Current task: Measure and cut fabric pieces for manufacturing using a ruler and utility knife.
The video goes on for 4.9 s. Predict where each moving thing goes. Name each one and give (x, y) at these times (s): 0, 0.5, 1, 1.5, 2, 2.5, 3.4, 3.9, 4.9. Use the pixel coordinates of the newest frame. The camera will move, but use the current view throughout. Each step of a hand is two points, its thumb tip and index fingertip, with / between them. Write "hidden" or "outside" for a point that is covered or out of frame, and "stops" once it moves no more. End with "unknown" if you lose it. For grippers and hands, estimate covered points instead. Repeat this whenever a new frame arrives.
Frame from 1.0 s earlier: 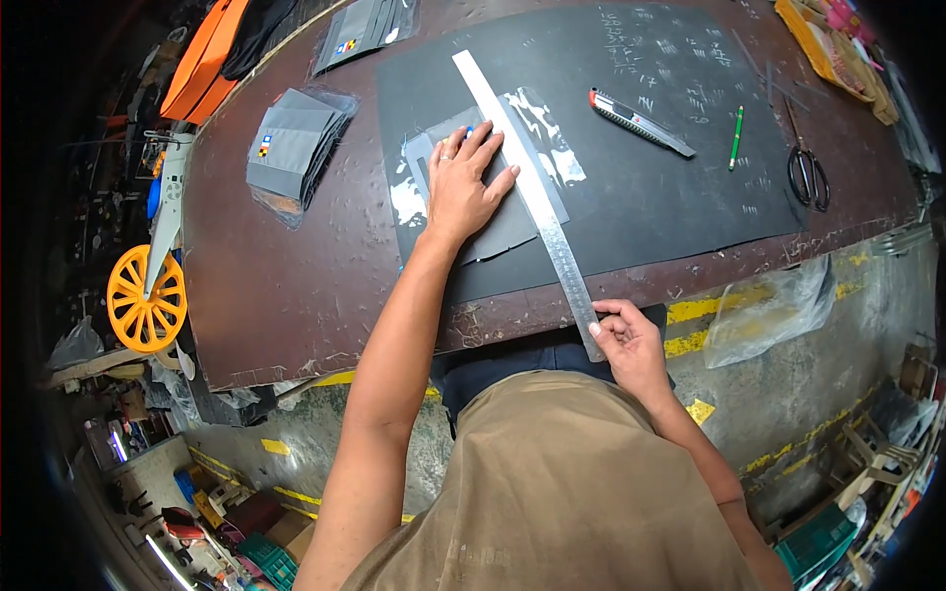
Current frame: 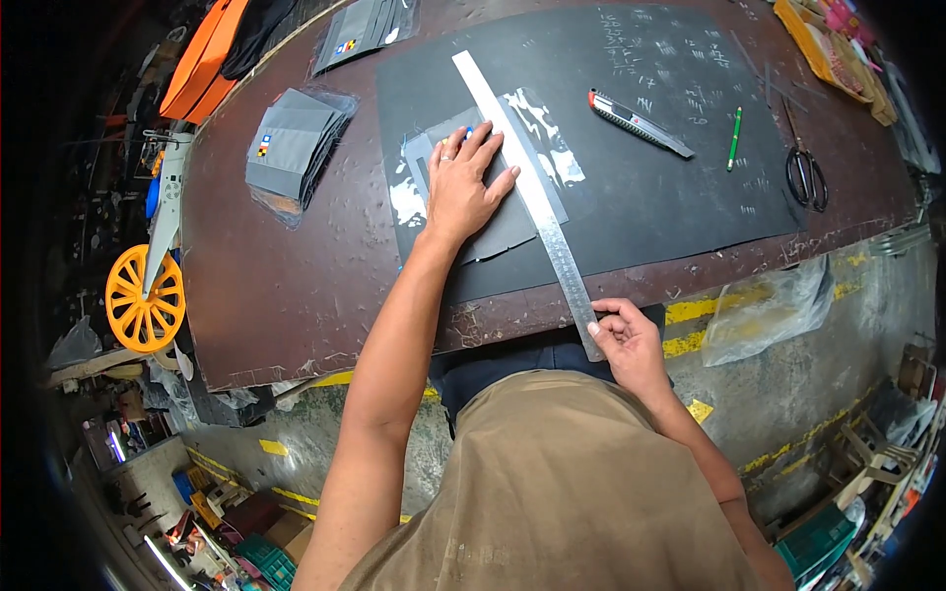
utility knife with red end: (640, 123) (640, 123) (640, 123) (640, 123) (640, 123) (640, 123) (627, 137) (529, 146) (523, 147)
left hand: (516, 171)/(500, 136) (516, 171)/(500, 135) (515, 169)/(499, 133) (526, 186)/(498, 133) (531, 201)/(494, 134) (526, 197)/(490, 132) (516, 189)/(484, 126) (503, 179)/(474, 121) unknown
right hand: (591, 326)/(591, 308) (592, 326)/(592, 307) (591, 324)/(592, 307) (589, 323)/(590, 306) (587, 323)/(590, 305) (610, 207)/(619, 188) (606, 132)/(623, 119) (511, 138)/(513, 109) (505, 135)/(506, 110)

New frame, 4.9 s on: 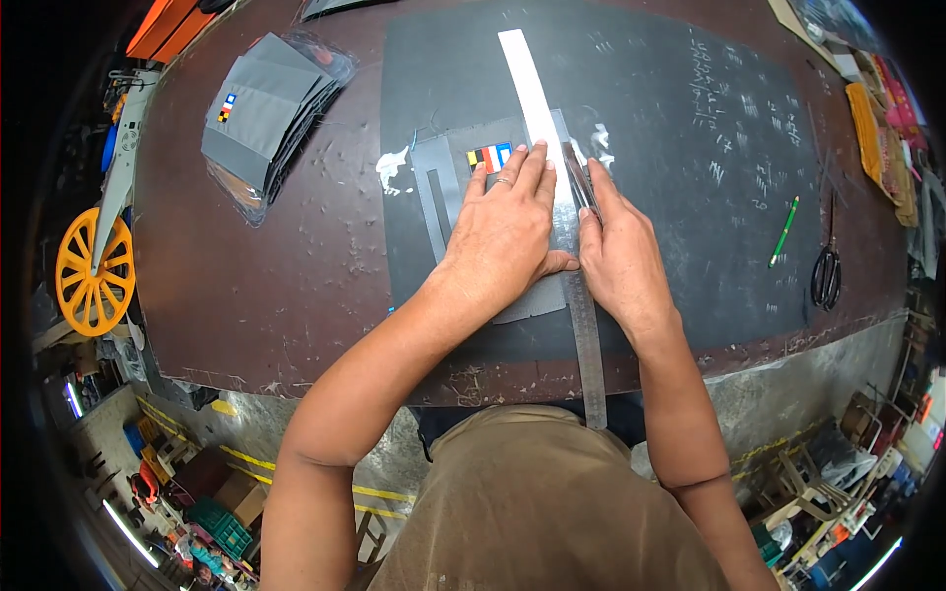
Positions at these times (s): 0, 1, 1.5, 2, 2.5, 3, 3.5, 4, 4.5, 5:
utility knife with red end: (585, 199) (566, 202) (567, 216) (580, 244) (589, 272) (593, 296) (596, 308) (597, 311) (601, 312) (722, 370)
right hand: (592, 210)/(598, 163) (577, 237)/(576, 204) (582, 260)/(578, 207) (596, 299)/(593, 241) (602, 333)/(607, 271) (606, 364)/(613, 302) (608, 377)/(615, 314) (611, 383)/(620, 320) (619, 389)/(630, 326) (730, 420)/(750, 411)

